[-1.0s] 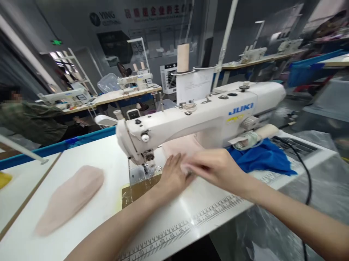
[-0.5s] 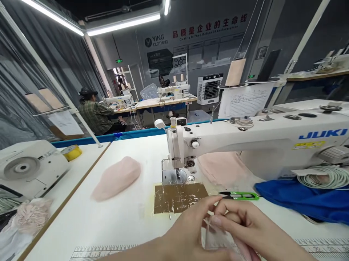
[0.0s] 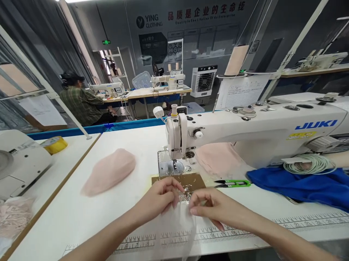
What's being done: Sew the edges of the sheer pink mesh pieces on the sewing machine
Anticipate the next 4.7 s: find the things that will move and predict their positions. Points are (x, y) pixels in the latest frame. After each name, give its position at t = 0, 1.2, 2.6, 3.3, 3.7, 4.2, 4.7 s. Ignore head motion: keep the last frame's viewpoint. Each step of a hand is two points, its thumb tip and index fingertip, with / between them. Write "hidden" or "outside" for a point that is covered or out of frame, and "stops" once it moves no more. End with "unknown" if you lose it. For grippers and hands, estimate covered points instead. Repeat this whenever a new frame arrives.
sheer pink mesh piece: (179, 228) (179, 204) (176, 202) (177, 205) stops
left hand: (173, 199)/(182, 193) (175, 181)/(175, 180) (174, 181)/(175, 182) (176, 183)/(174, 183) (176, 182)/(177, 182) stops
right hand: (187, 209)/(192, 214) (180, 177)/(181, 181) (181, 182)/(176, 178) (182, 184)/(181, 181) (183, 185)/(179, 180) (184, 184)/(181, 183) (184, 184)/(182, 184)

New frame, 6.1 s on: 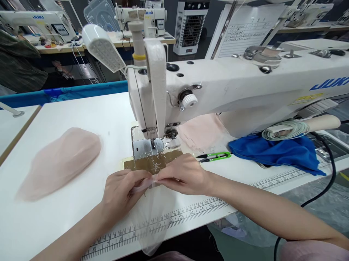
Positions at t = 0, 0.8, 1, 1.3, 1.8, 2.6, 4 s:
sheer pink mesh piece: (153, 214) (159, 218) (156, 210) (157, 203) (162, 187) (161, 183) (158, 178)
left hand: (152, 178)/(149, 177) (159, 179)/(151, 190) (154, 174)/(148, 183) (152, 168)/(148, 155) (154, 170)/(160, 163) (158, 168)/(160, 153) (157, 183)/(155, 168)
right hand: (157, 180)/(156, 179) (159, 181)/(162, 183) (156, 173)/(160, 174) (157, 159)/(157, 162) (165, 147)/(165, 150) (162, 157)/(162, 151) (165, 165)/(164, 160)

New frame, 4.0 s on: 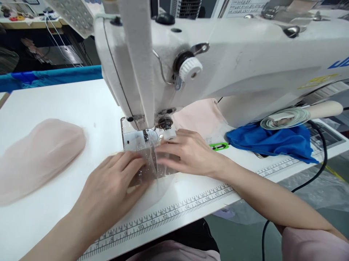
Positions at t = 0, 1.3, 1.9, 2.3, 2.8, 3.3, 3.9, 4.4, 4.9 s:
sheer pink mesh piece: (150, 174) (147, 156) (150, 163) (147, 155) (145, 148) (143, 149) (147, 150) (148, 153) (146, 146)
left hand: (149, 179)/(147, 163) (144, 161)/(129, 174) (147, 179)/(155, 167) (141, 172)/(153, 160) (140, 159)/(149, 147) (134, 163)/(140, 157) (146, 156)/(150, 154) (143, 165)/(153, 157) (140, 155)/(150, 146)
right hand: (157, 159)/(157, 154) (165, 149)/(158, 153) (164, 161)/(162, 167) (163, 156)/(158, 162) (157, 145)/(153, 149) (157, 151)/(152, 154) (156, 149)/(153, 151) (161, 155)/(156, 159) (158, 146)/(153, 151)

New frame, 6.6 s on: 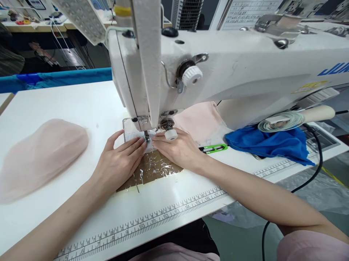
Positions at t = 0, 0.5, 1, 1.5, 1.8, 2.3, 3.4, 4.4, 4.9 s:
sheer pink mesh piece: (145, 141) (144, 139) (143, 160) (152, 162) (153, 162) (151, 161) (150, 157) (150, 153) (149, 149)
left hand: (141, 152)/(151, 144) (146, 159)/(141, 141) (138, 154)/(147, 145) (146, 158)/(151, 147) (149, 160)/(151, 146) (148, 160)/(151, 146) (145, 168)/(152, 155) (145, 162)/(152, 151) (143, 160)/(152, 149)
right hand: (160, 143)/(155, 147) (163, 142)/(153, 144) (158, 152)/(150, 155) (161, 149)/(155, 147) (161, 148)/(155, 145) (160, 149)/(155, 145) (158, 161)/(155, 164) (158, 155)/(154, 157) (158, 153)/(151, 153)

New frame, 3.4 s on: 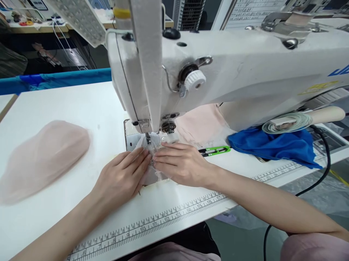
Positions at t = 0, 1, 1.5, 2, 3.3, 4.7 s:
sheer pink mesh piece: (151, 159) (151, 155) (150, 151) (149, 144) (148, 139) (144, 178)
left hand: (146, 170)/(153, 157) (146, 165)/(153, 153) (144, 162)/(153, 152) (146, 164)/(153, 154) (146, 156)/(146, 139) (143, 176)/(162, 163)
right hand: (159, 164)/(156, 166) (159, 157)/(155, 159) (159, 155)/(152, 155) (158, 155)/(153, 155) (164, 147)/(153, 144) (168, 143)/(157, 142)

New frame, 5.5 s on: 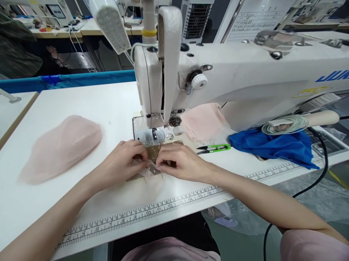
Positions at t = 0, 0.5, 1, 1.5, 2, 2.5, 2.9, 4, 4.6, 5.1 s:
sheer pink mesh piece: (148, 180) (151, 169) (153, 164) (154, 168) (154, 169) (155, 169) (154, 170) (153, 161) (154, 159) (154, 157)
left hand: (147, 160)/(142, 164) (145, 157)/(148, 153) (156, 155)/(149, 152) (153, 154)/(158, 153) (154, 155)/(154, 154) (155, 155)/(159, 153) (154, 155)/(155, 157) (151, 156)/(155, 150) (157, 156)/(164, 148) (155, 153)/(163, 141)
right hand: (158, 166)/(158, 169) (157, 166)/(155, 154) (161, 156)/(160, 151) (160, 155)/(161, 154) (161, 154)/(157, 150) (162, 156)/(160, 155) (163, 156)/(160, 157) (161, 148)/(161, 152) (169, 145)/(159, 141) (170, 145)/(165, 144)

